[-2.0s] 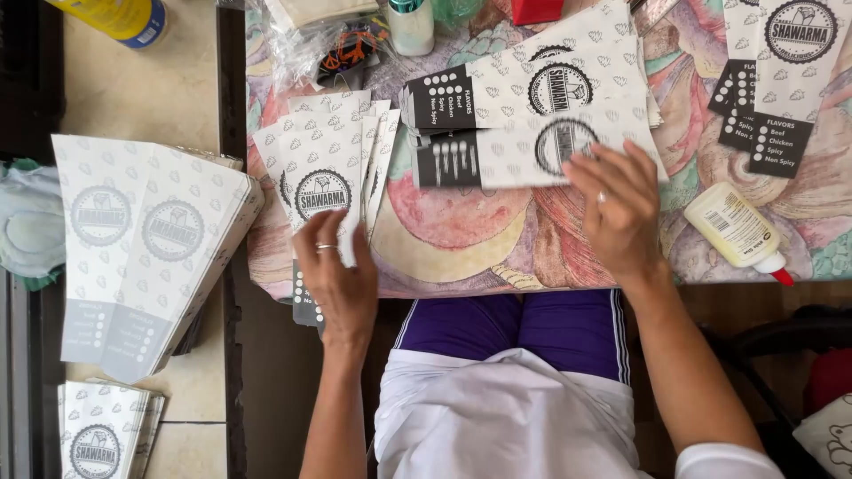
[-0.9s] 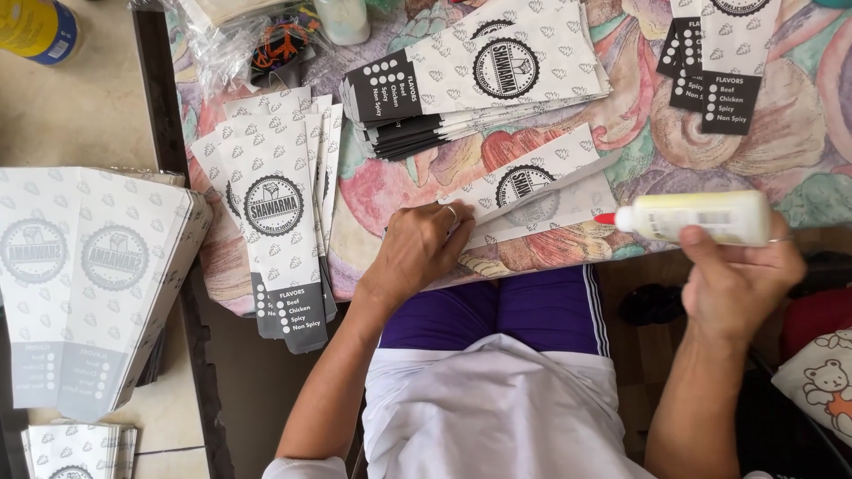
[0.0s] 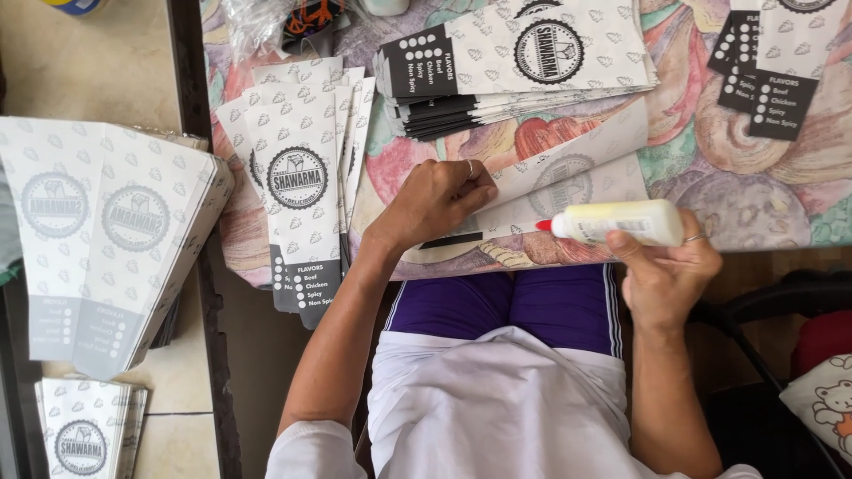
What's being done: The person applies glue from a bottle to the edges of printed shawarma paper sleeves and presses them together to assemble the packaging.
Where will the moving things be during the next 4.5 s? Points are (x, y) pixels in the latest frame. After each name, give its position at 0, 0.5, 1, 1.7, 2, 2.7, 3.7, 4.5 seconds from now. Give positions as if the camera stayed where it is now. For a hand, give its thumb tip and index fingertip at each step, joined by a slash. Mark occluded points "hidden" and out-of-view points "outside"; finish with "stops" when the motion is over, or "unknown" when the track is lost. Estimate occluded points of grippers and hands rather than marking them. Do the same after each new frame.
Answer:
white glue bottle with red tip: (615, 224) (484, 231) (742, 213) (734, 212) (734, 212) (734, 212) (810, 225) (812, 242)
printed shawarma paper sleeve: (537, 193) (540, 187) (538, 191) (538, 192) (535, 194) (309, 198) (296, 194) (296, 194)
printed shawarma paper sleeve: (524, 55) (524, 55) (524, 55) (524, 55) (524, 55) (519, 70) (549, 188) (551, 199)
left hand: (491, 191)/(478, 198) (490, 185)/(486, 189) (502, 219)/(499, 216) (475, 255)/(472, 210) (528, 275)/(492, 207) (289, 223)/(247, 201) (496, 224)/(511, 210) (516, 237)/(526, 221)
right hand: (614, 229)/(645, 216) (481, 248)/(503, 224) (746, 195)/(779, 171) (596, 247)/(649, 187) (606, 232)/(647, 183) (562, 101)/(539, 85) (798, 226)/(828, 196) (834, 249)/outside

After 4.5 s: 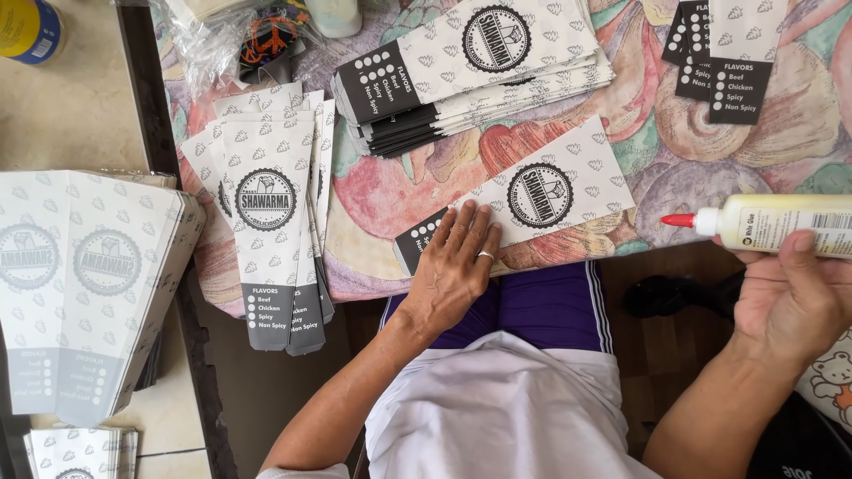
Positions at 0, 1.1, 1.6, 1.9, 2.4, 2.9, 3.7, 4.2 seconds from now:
white glue bottle with red tip: (779, 224) (703, 211) (532, 245) (486, 252) (542, 283) (670, 242) (728, 194) (728, 194)
printed shawarma paper sleeve: (519, 204) (514, 199) (514, 197) (514, 196) (519, 202) (516, 205) (275, 218) (265, 213)
printed shawarma paper sleeve: (473, 48) (473, 48) (473, 48) (473, 48) (473, 48) (473, 48) (472, 52) (514, 203)
left hand: (490, 243)/(498, 227) (478, 207)/(469, 211) (477, 201)/(470, 204) (478, 201)/(471, 204) (504, 268)/(511, 228) (467, 287)/(474, 239) (269, 263)/(245, 254) (476, 246)/(464, 219)
right hand: (799, 229)/(840, 193) (695, 214)/(745, 197) (531, 256)/(559, 238) (488, 267)/(507, 241) (554, 275)/(536, 232) (692, 233)/(663, 196) (525, 91)/(498, 51) (557, 233)/(555, 208)

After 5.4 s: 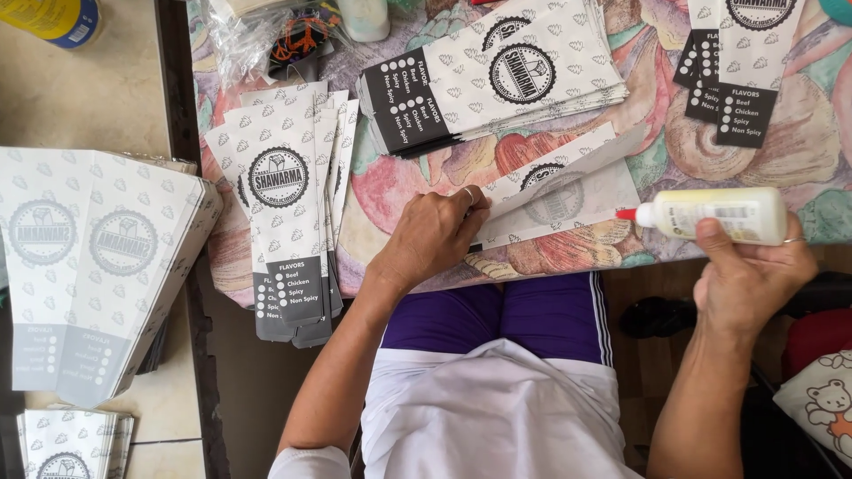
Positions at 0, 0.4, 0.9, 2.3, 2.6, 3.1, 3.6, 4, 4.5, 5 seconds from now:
white glue bottle with red tip: (710, 216) (692, 216) (518, 244) (705, 201) (711, 201) (711, 201) (723, 205) (755, 217) (730, 207) (661, 215)
printed shawarma paper sleeve: (527, 200) (528, 201) (527, 195) (515, 240) (424, 195) (294, 195) stops
printed shawarma paper sleeve: (501, 82) (501, 82) (501, 82) (501, 82) (501, 82) (531, 195) stops
left hand: (485, 210)/(477, 209) (483, 207)/(477, 205) (479, 198)/(474, 198) (482, 277)/(497, 270) (379, 248)/(370, 229) (322, 217)/(312, 205) (495, 234)/(509, 213) (499, 215)/(496, 211) (495, 204)/(489, 202) (494, 200)/(488, 200)
right hand: (702, 217)/(749, 199) (683, 218)/(730, 197) (513, 257)/(536, 234) (686, 194)/(727, 175) (568, 111)/(568, 87) (556, 221)/(547, 207) (700, 218)/(743, 201) (744, 221)/(783, 205) (716, 209)/(762, 197) (650, 222)/(686, 203)

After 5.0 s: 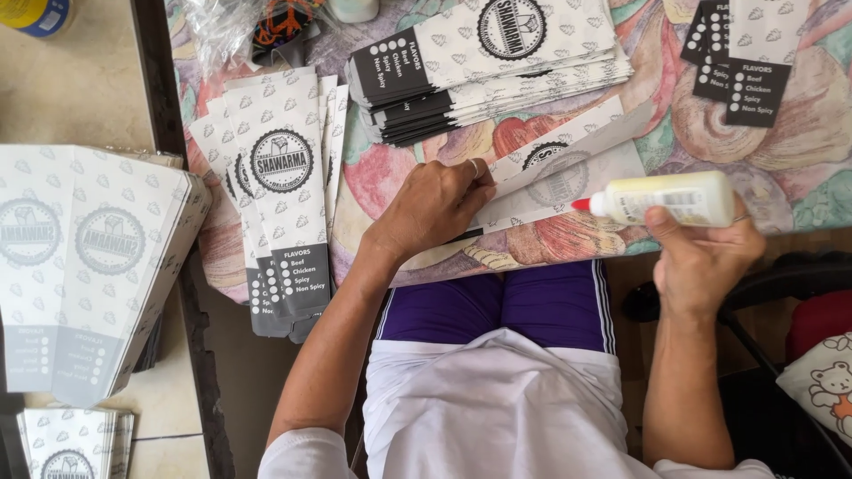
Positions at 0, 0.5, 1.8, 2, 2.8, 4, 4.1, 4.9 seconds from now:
white glue bottle with red tip: (662, 201) (491, 230) (680, 192) (725, 183) (725, 183) (769, 195) (711, 198) (633, 207)
printed shawarma paper sleeve: (530, 182) (529, 174) (505, 232) (407, 194) (315, 199) stops
printed shawarma paper sleeve: (487, 35) (487, 35) (487, 35) (487, 35) (542, 178) (540, 174) stops
left hand: (488, 189)/(482, 188) (490, 184)/(481, 182) (454, 269)/(467, 262) (351, 242)/(332, 222) (478, 224)/(471, 198) (491, 195)/(471, 195) (484, 185)/(468, 188) (478, 176)/(464, 180)
right hand: (651, 207)/(689, 186) (487, 244)/(509, 218) (702, 142)/(751, 109) (586, 83)/(579, 65) (677, 186)/(674, 176) (752, 199)/(812, 195) (695, 202)/(749, 190) (628, 213)/(670, 203)

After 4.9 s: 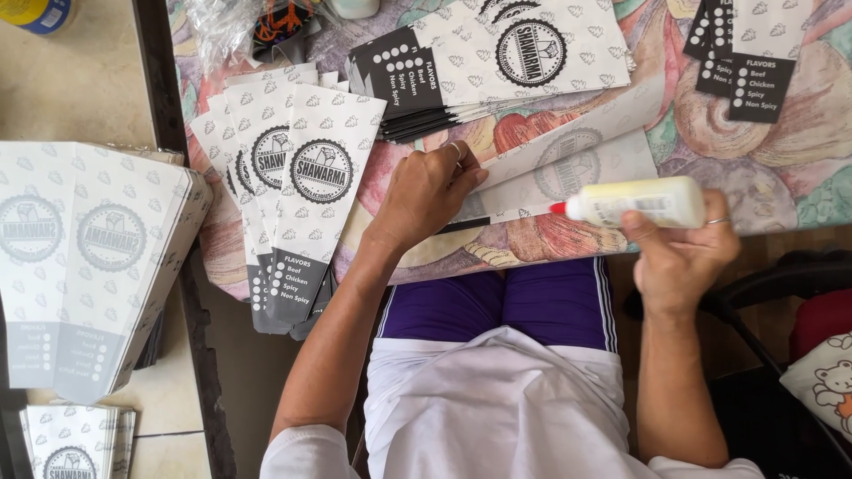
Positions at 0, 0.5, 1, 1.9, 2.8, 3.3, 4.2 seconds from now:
white glue bottle with red tip: (635, 204) (496, 215) (714, 186) stops
left hand: (479, 173)/(465, 177) (476, 174)/(470, 175) (467, 231)/(464, 222) (446, 235)/(454, 221) (487, 252)/(490, 225) (516, 202)/(503, 205) (409, 242)/(402, 202)
right hand: (629, 210)/(672, 199) (492, 229)/(519, 201) (722, 174)/(771, 150) (615, 189)/(601, 197) (575, 232)/(573, 206) (531, 206)/(527, 176) (566, 175)/(625, 97)

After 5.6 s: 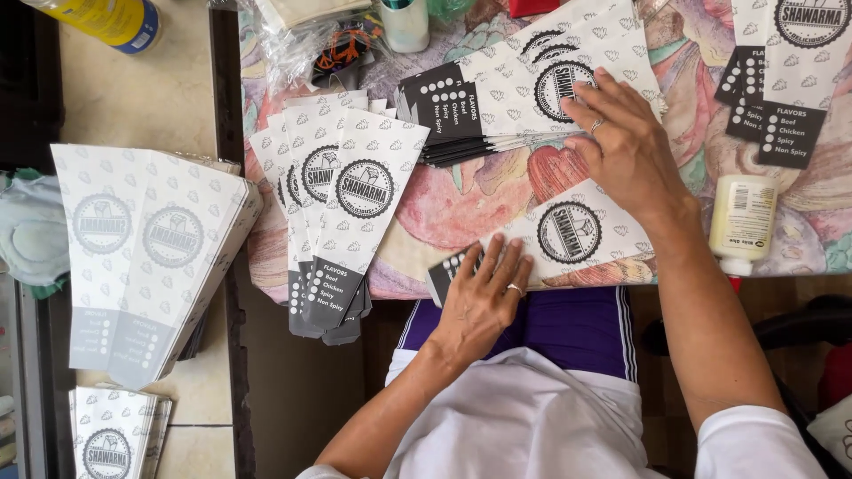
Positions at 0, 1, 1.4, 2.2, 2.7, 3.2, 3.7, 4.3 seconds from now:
white glue bottle with red tip: (741, 224) (741, 224) (732, 231) (782, 222) (795, 221) (620, 223) (606, 206) (740, 187)
printed shawarma paper sleeve: (547, 241) (334, 190) stops
printed shawarma paper sleeve: (541, 97) (580, 192) (583, 195) (585, 189) (585, 187) (584, 181) (584, 171) (581, 196)
left hand: (510, 277)/(529, 258) (444, 216)/(441, 204) (509, 233)/(527, 219) (521, 200)/(509, 203) (521, 194)/(506, 198) (518, 189)/(504, 197) (516, 193)/(510, 193) (502, 241)/(501, 230)
right hand: (567, 142)/(564, 105) (608, 227)/(600, 213) (724, 227)/(792, 194) (786, 224)/(837, 229) (798, 220)/(850, 222) (627, 231)/(657, 216) (625, 213)/(657, 186) (698, 202)/(700, 201)

